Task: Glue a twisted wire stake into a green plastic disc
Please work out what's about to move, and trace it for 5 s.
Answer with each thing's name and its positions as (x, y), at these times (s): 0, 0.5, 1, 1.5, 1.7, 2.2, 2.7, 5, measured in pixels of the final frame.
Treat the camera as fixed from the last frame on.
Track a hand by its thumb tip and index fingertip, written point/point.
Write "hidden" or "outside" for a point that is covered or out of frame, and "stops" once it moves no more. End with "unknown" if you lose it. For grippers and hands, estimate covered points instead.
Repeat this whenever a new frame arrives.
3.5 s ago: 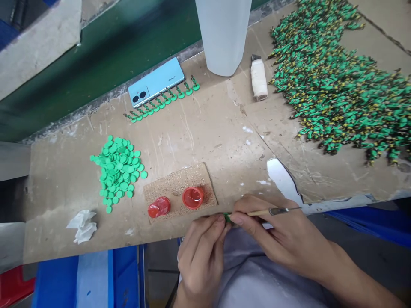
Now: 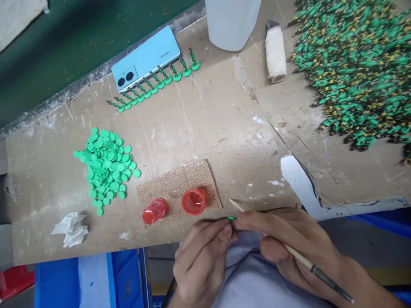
wooden-handled brush: (292, 252) (289, 256) (292, 257) (318, 259) (309, 261) (302, 262) (301, 264) (250, 270)
left hand: (228, 235)/(234, 234) (229, 234)/(234, 234) (229, 233)/(234, 235) (228, 232)/(233, 234) (228, 233)/(234, 235) (228, 233)/(235, 235) (230, 235)/(236, 233) (221, 250)/(232, 235)
right hand: (267, 246)/(242, 230) (259, 254)/(237, 236) (261, 255)/(237, 233) (297, 273)/(249, 233) (298, 291)/(252, 249) (273, 266)/(246, 242) (275, 265)/(254, 256) (223, 252)/(234, 258)

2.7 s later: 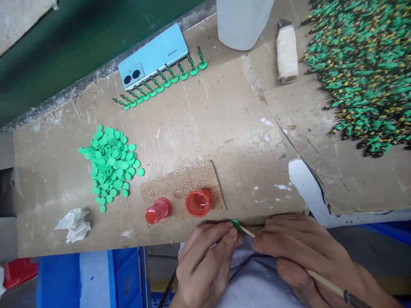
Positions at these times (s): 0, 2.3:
wooden-handled brush: (311, 273) (256, 277)
green plastic disc with wire stake: (236, 224) (227, 222)
left hand: (234, 238)/(240, 237) (225, 253)/(236, 239)
right hand: (284, 273)/(259, 261) (228, 256)/(238, 263)

